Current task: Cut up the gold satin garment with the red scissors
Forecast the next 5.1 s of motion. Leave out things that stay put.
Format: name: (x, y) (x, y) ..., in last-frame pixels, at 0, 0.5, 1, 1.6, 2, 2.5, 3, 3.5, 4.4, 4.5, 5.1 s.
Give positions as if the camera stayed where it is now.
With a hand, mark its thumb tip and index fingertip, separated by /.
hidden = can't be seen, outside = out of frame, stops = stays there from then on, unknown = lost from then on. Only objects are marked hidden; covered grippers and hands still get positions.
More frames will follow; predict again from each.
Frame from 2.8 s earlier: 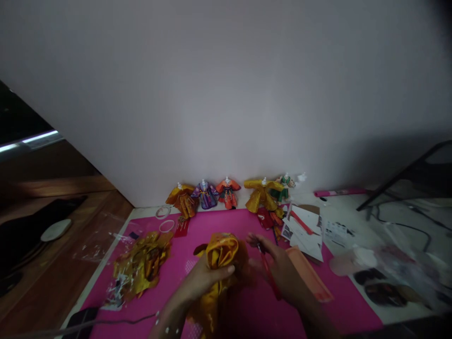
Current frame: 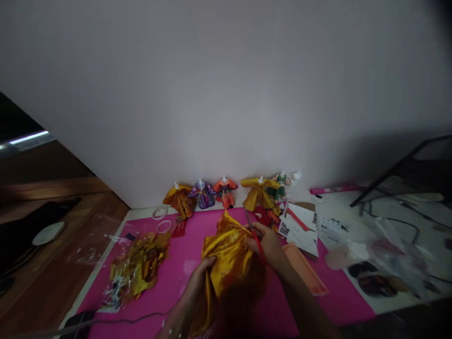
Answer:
gold satin garment: (228, 264) (229, 264) (229, 270) (226, 274) (219, 272) (219, 274) (219, 277) (220, 278) (221, 269) stops
red scissors: hidden (253, 239) (245, 239) (249, 235) (254, 256) (253, 251) (250, 249) (263, 259) (252, 297) stops
left hand: (218, 257)/(230, 261) (229, 256)/(230, 248) (240, 266)/(239, 250) (227, 252)/(237, 257) (220, 245)/(233, 250) (228, 262)/(224, 248) (223, 260)/(223, 251) (221, 255)/(225, 248) (220, 255)/(226, 255) (223, 255)/(226, 255) (219, 259)/(220, 256)

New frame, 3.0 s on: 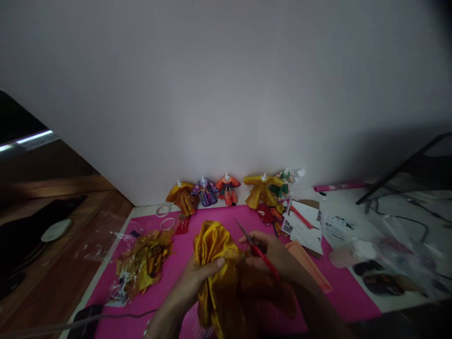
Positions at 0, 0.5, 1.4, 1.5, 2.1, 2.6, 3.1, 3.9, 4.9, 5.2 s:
red scissors: (254, 248) (267, 258) (256, 296) (257, 295) (258, 296) (259, 300) (257, 300) (256, 298) stops
left hand: (227, 259)/(226, 249) (225, 254)/(229, 246) (224, 254)/(229, 254) (227, 254)/(230, 254) (223, 258)/(224, 255) (223, 260)/(219, 251) (220, 263)/(218, 252) stops
right hand: (243, 265)/(239, 247) (249, 263)/(247, 243) (247, 324)/(240, 307) (246, 318)/(239, 308) (238, 318)/(243, 314) (243, 325)/(239, 314) (239, 324)/(236, 324) (245, 326)/(239, 315) (252, 329)/(242, 325) (252, 323)/(242, 322)

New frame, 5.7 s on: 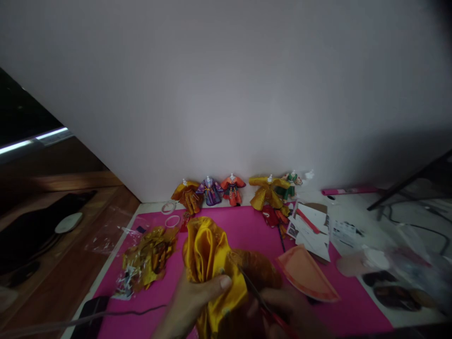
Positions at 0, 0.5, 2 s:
right hand: (250, 332)/(247, 325) (255, 335)/(249, 325) (253, 331)/(238, 322)

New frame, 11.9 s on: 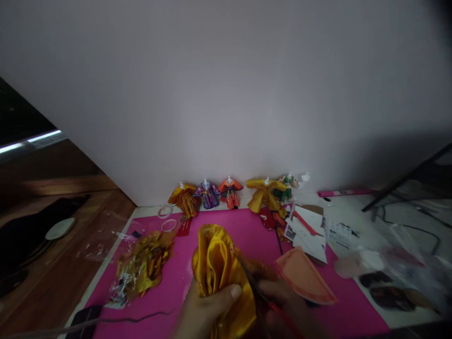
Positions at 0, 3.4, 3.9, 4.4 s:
gold satin garment: (225, 278) hidden (251, 280) (248, 286)
red scissors: (264, 298) (283, 305) (291, 315) (289, 317)
right hand: (249, 302)/(246, 315) (276, 321)/(258, 306) (289, 323)/(262, 320) (299, 338)/(267, 306)

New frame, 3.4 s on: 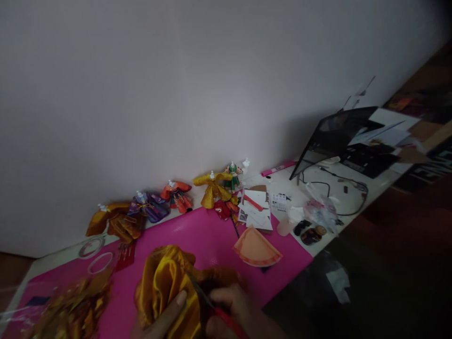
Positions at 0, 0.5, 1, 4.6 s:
gold satin garment: hidden (180, 300) (176, 309) (174, 302)
red scissors: (214, 308) (220, 314) (219, 318) hidden
right hand: (198, 337)/(192, 323) (210, 330)/(198, 335) outside/(203, 316) unknown

